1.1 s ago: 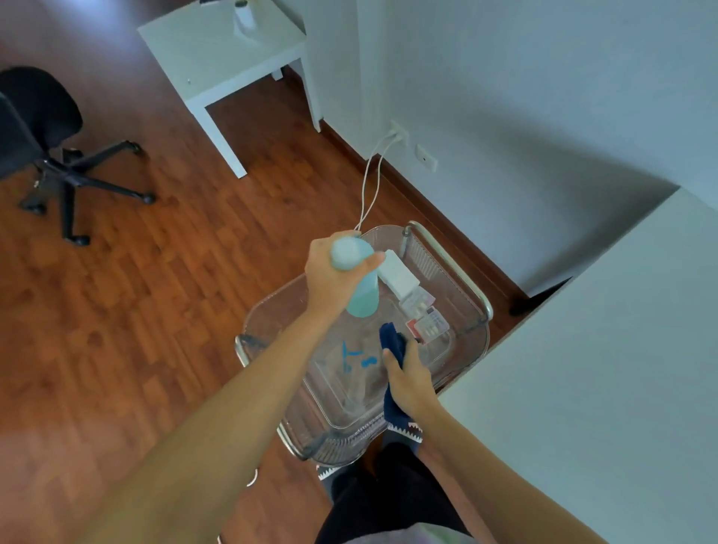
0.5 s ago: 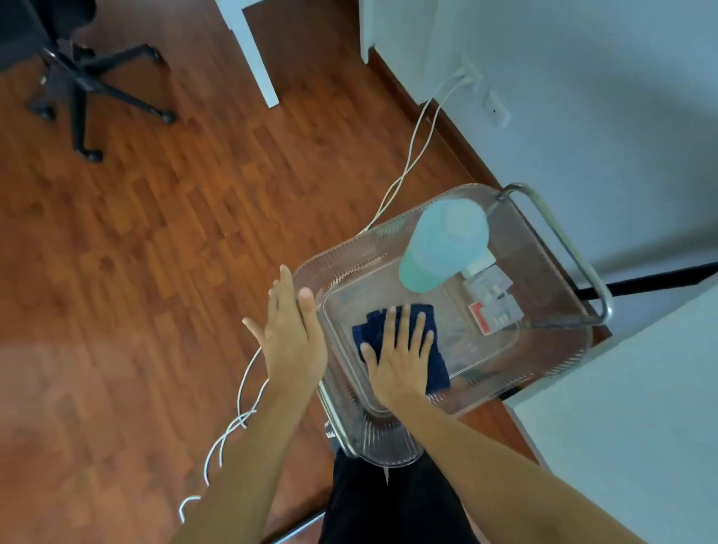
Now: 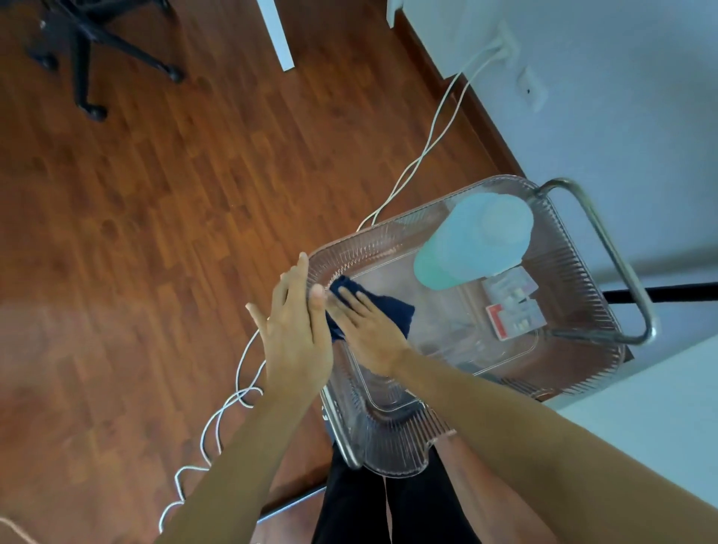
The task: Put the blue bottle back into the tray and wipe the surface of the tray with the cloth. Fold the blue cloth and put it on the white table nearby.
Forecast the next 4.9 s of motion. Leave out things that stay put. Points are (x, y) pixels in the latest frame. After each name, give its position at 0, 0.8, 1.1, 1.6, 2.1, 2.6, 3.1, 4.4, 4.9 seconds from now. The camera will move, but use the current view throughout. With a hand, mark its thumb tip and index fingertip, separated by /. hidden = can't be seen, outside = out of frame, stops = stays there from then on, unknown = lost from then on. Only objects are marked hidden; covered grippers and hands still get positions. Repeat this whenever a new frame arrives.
dark blue cloth: (376, 311) (397, 327) (405, 334) (383, 394) (441, 434) outside outside outside outside

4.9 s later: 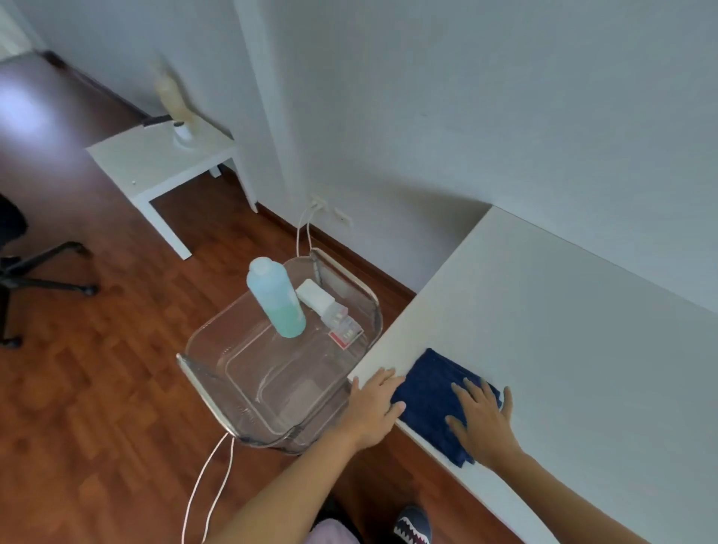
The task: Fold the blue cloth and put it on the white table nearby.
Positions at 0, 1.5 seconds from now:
light blue plastic bottle: (276, 297) (233, 327)
left hand: (402, 397)/(402, 370) (231, 341)/(242, 342)
right hand: (446, 412)/(454, 379) (263, 332)/(255, 325)

